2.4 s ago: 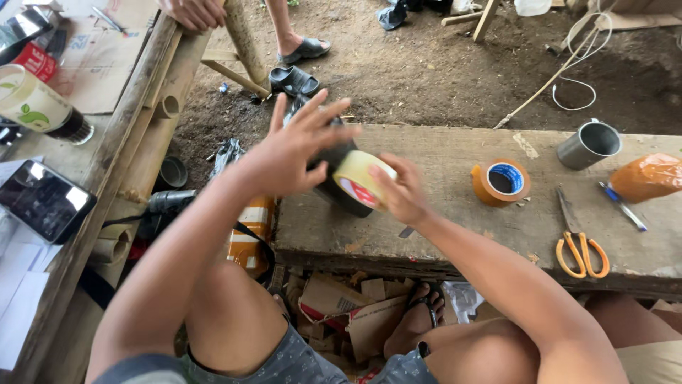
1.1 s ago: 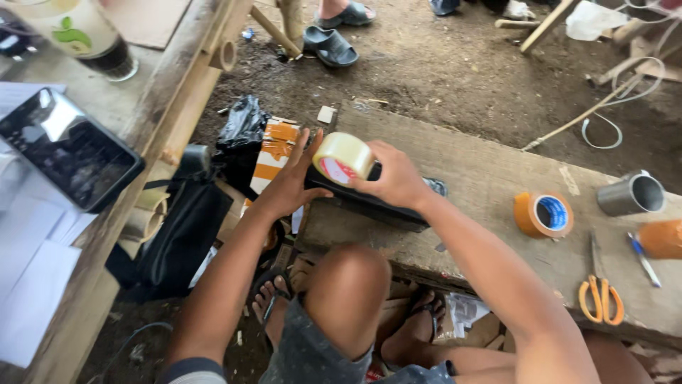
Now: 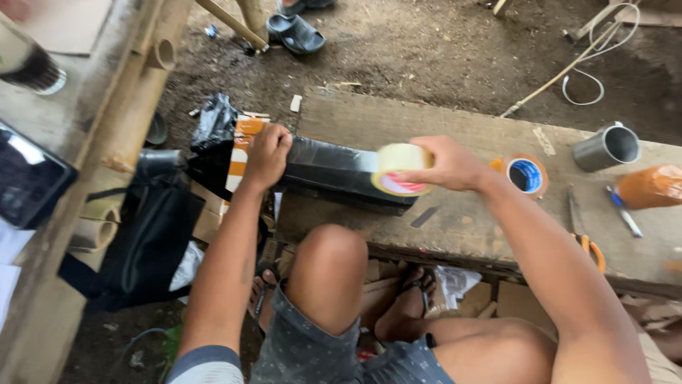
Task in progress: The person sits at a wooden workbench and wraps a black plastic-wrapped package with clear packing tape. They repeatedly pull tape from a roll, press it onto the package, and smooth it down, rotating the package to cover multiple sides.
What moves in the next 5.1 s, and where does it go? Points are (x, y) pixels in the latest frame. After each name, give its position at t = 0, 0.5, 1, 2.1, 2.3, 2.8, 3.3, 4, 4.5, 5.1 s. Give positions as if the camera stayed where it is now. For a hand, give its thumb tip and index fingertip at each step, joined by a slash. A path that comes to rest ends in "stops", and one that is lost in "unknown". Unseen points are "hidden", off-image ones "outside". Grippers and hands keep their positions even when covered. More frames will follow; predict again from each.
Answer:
black plastic-wrapped package: (343, 176) (351, 175) (357, 176) (345, 166) (355, 173) (389, 194) (385, 184) (393, 187) (383, 195) (378, 189)
clear packing tape roll: (402, 170) (445, 188) (448, 196) (436, 190) (467, 193) (435, 139) (402, 93) (421, 111) (467, 169) (460, 167)
left hand: (296, 128)/(291, 130) (299, 132)/(293, 134) (304, 133)/(297, 136) (409, 212)/(434, 164) (425, 220)/(452, 159) (389, 196)/(419, 87) (419, 160)/(344, 53) (405, 143)/(371, 92) (417, 177)/(448, 124) (395, 173)/(436, 132)
right hand: (402, 180)/(406, 165) (447, 169)/(454, 183) (444, 181)/(451, 193) (428, 181)/(438, 181) (450, 168)/(461, 175) (470, 132)/(442, 108) (429, 75)/(408, 58) (428, 52)/(409, 83) (497, 149)/(483, 161) (470, 142)/(454, 155)

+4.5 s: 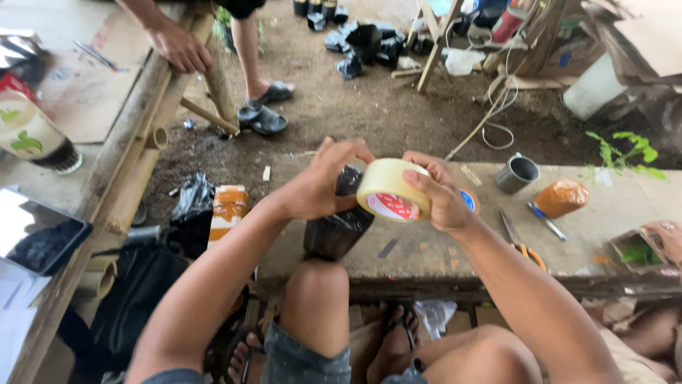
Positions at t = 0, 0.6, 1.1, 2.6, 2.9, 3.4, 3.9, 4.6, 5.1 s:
black plastic-wrapped package: (339, 219) (334, 218) (331, 217) (337, 215) (314, 200) (264, 224) (307, 238) (305, 251) (307, 245)
clear packing tape roll: (394, 190) (388, 188) (383, 195) (387, 238) (371, 222) (281, 201) (268, 219) (264, 219) (296, 222)
left hand: (363, 203)/(374, 160) (346, 202)/(368, 167) (341, 210)/(354, 175) (332, 224)/(339, 186) (339, 233)/(348, 176) (249, 226)/(253, 184) (259, 244)/(245, 208) (259, 248)/(239, 207) (252, 207)/(251, 211)
right hand: (409, 172)/(405, 183) (390, 169)/(383, 181) (383, 175)/(381, 185) (388, 225)/(388, 239) (369, 206)/(363, 216) (317, 195)/(319, 202) (362, 216)/(367, 196) (272, 242)/(275, 220) (307, 221)/(308, 219)

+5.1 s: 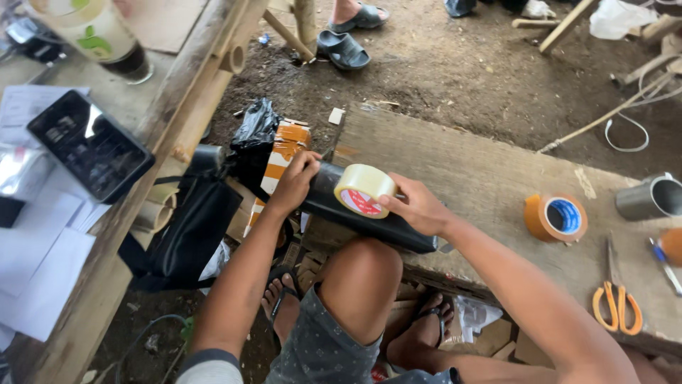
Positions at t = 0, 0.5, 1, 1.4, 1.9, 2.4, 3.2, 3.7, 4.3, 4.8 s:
black plastic-wrapped package: (368, 213) (368, 209) (366, 207) (374, 193) (399, 151) (394, 145) (392, 154) stops
clear packing tape roll: (365, 191) (472, 234) (461, 236) (461, 245) (433, 232) (406, 253) (395, 263) (395, 262) (395, 262) (363, 304)
small dark cutter blade: (447, 247) (447, 247) (447, 247) (447, 247) (447, 247) (447, 247) (447, 247) (454, 248) (426, 241) (432, 247)
left hand: (320, 158)/(318, 162) (318, 161)/(315, 164) (318, 160)/(308, 155) (336, 129)/(339, 138) (424, 186)/(431, 142) (386, 254)/(421, 212) (404, 266)/(391, 212) (408, 271)/(384, 236) (407, 275)/(399, 236) (372, 326)/(379, 294)
right hand: (380, 195)/(379, 189) (471, 224)/(475, 233) (456, 226)/(465, 237) (472, 228)/(469, 241) (450, 217)/(443, 228) (411, 234)/(404, 239) (452, 247)/(449, 233) (449, 255)/(454, 245) (434, 239)/(434, 236) (386, 228)/(374, 181)

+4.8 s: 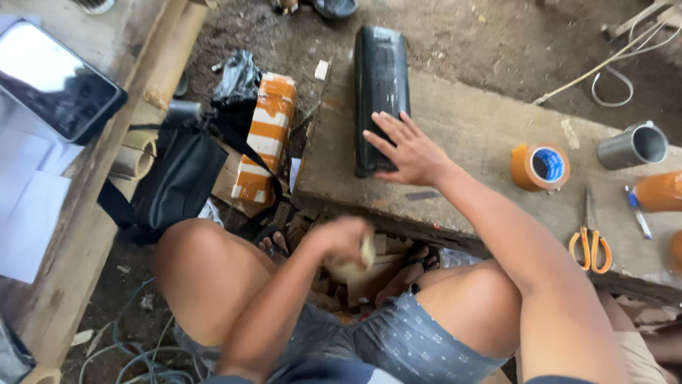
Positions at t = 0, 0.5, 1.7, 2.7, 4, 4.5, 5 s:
black plastic-wrapped package: (382, 99) (380, 98) (405, 161) (431, 130) (377, 113) (388, 120) (408, 114)
clear packing tape roll: (355, 254) (304, 154) (323, 219) (321, 213) (314, 215) (321, 213) (331, 206)
left hand: (363, 273)/(370, 244) (321, 171)/(311, 134) (338, 231)/(358, 142) (336, 219)/(358, 135) (329, 225)/(342, 140) (335, 225)/(351, 140) (345, 219)/(357, 129)
right hand: (377, 179)/(364, 130) (354, 152)/(407, 94) (389, 144)/(437, 73) (416, 176)/(423, 140) (383, 176)/(410, 93) (397, 170)/(415, 99) (410, 145)/(417, 107)

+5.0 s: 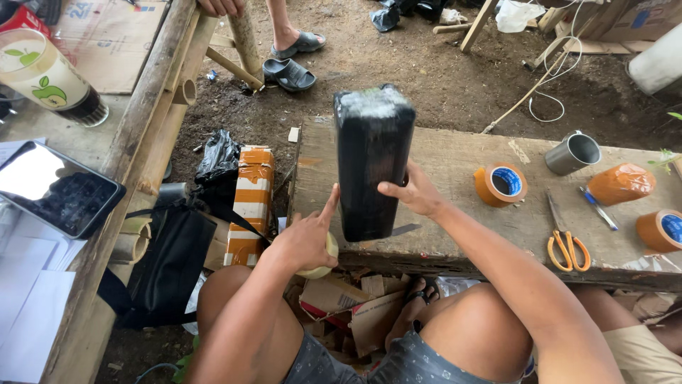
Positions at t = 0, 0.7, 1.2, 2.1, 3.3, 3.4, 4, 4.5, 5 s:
black plastic-wrapped package: (372, 163) (371, 166) (371, 167) (378, 164) (362, 168) (362, 168) (372, 191) (337, 182) (292, 180)
clear packing tape roll: (319, 256) (313, 260) (309, 262) (402, 218) (414, 204) (414, 203) (411, 194) (382, 188) (337, 167)
left hand: (334, 266)/(330, 183) (329, 268)/(326, 188) (326, 271)/(328, 190) (390, 167)/(363, 117) (380, 94)/(374, 89) (379, 98)/(371, 90) (383, 209)/(410, 146) (343, 176)/(354, 138) (290, 185)/(333, 132)
right hand: (378, 189)/(379, 156) (376, 207)/(373, 172) (376, 206)/(374, 161) (402, 268)/(399, 235) (417, 200)/(406, 203) (418, 202)/(406, 202) (425, 189)/(409, 200) (390, 174)/(381, 189) (347, 127)/(326, 156)

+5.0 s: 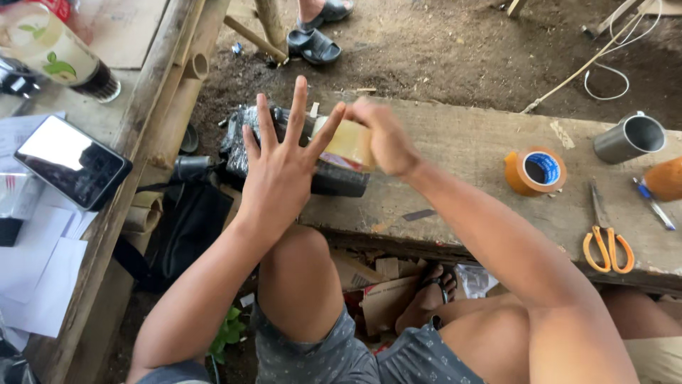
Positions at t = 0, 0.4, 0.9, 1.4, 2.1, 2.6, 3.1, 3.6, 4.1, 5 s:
black plastic-wrapped package: (298, 158) (299, 168) (342, 203) (333, 205) (336, 201) (333, 203) (345, 203) (323, 188) (343, 185) (344, 181)
clear packing tape roll: (344, 145) (306, 134) (315, 159) (310, 167) (443, 208) (434, 211) (425, 213) (421, 212) (453, 195) (415, 141)
left hand: (297, 163)/(340, 107) (288, 191)/(277, 105) (306, 209)/(293, 130) (287, 150)/(290, 156) (283, 151)/(284, 161) (285, 150)/(283, 159) (308, 158)/(304, 144) (403, 235)/(406, 182) (417, 209)/(423, 173) (342, 171)/(343, 130)
right hand: (355, 102)/(334, 133) (358, 143)/(366, 147) (354, 180)/(364, 134) (320, 164)/(316, 164) (439, 200)/(447, 207) (434, 203)/(442, 214) (425, 194)/(430, 209) (420, 194)/(425, 208) (455, 180)/(452, 194) (410, 111)/(408, 138)

